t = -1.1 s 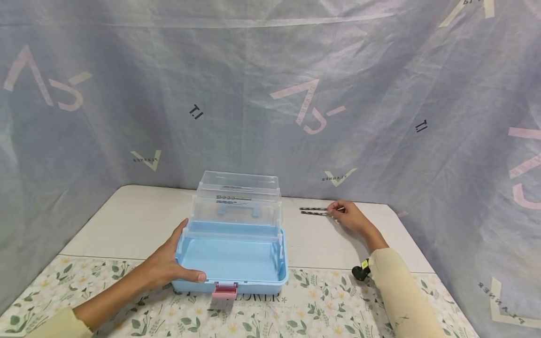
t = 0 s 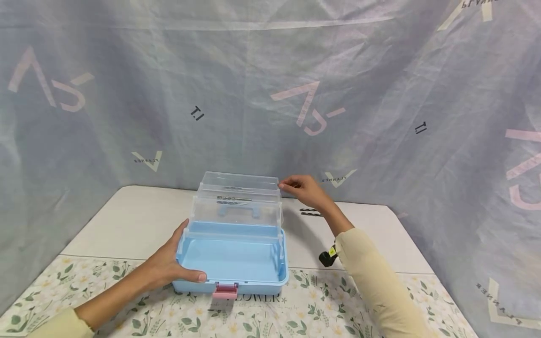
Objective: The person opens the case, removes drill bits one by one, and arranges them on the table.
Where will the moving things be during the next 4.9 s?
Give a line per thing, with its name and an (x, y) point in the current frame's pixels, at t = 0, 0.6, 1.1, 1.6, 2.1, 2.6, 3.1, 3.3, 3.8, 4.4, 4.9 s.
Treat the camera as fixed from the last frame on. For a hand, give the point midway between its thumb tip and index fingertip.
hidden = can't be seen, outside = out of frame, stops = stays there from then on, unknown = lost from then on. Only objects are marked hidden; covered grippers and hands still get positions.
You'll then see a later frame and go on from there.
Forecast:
short black drill bit: (233, 188) (233, 188) (233, 188) (237, 186) (237, 186) (235, 181) (244, 182) (251, 184) (268, 190) (285, 197) (299, 199)
right hand: (281, 187) (254, 184) (248, 187) (247, 187) (247, 188) (248, 185) (259, 186) (265, 187) (283, 193) (300, 200) (314, 204)

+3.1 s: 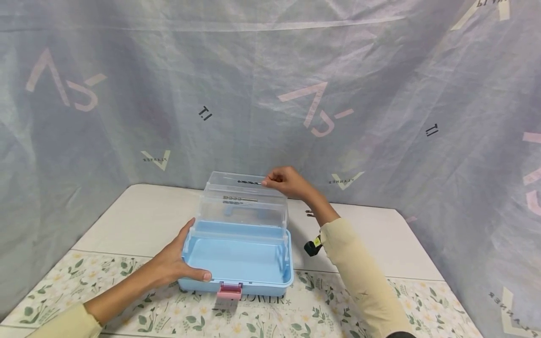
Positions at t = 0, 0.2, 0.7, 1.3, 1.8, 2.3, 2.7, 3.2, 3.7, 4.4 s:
short black drill bit: (250, 182) (257, 185) (274, 191) (291, 198) (305, 201) (318, 217) (324, 222) stops
right hand: (265, 186) (271, 188) (289, 194) (306, 202) (320, 206) (331, 220) (336, 224) (333, 224) (334, 222) (318, 203)

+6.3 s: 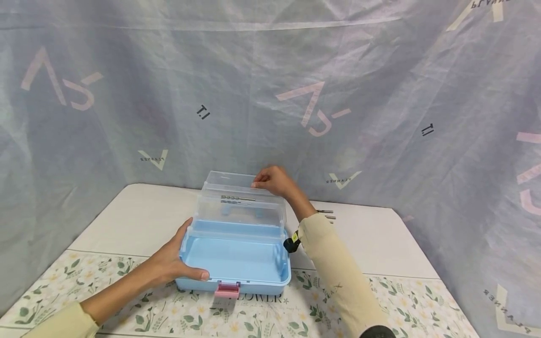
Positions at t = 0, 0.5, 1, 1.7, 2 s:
thin silver drill bit: hidden (240, 189) (241, 184) (246, 181) (250, 180)
right hand: (253, 186) (253, 188) (254, 187) (261, 183) (266, 182)

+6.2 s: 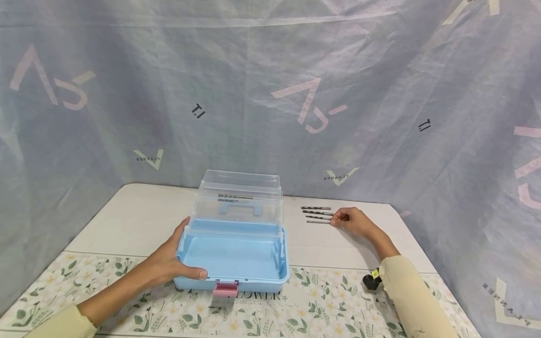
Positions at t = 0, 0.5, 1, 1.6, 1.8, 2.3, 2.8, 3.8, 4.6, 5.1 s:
right hand: (333, 223) (329, 216) (312, 201) (292, 191) (286, 188) (267, 183) (249, 191) (248, 197) (251, 198) (256, 195)

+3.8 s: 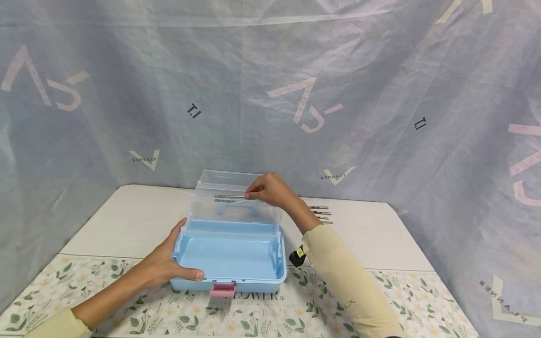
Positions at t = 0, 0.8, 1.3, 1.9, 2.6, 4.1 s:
long silver drill bit: (232, 197) (233, 196) (236, 191) (246, 192) (269, 194) (312, 222)
right hand: (245, 197) (248, 198) (252, 195) (264, 193) (289, 196) (328, 224)

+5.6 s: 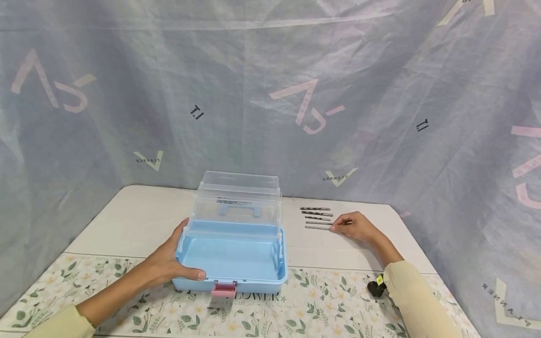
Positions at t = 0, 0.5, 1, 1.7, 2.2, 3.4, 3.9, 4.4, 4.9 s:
dark gray drill bit: (232, 200) (232, 200) (232, 200) (232, 200) (232, 200) (232, 200) (232, 198) (235, 195) (245, 193)
right hand: (333, 230) (333, 227) (322, 217) (287, 196) (263, 188) (247, 199) (248, 201) (252, 196) (264, 194)

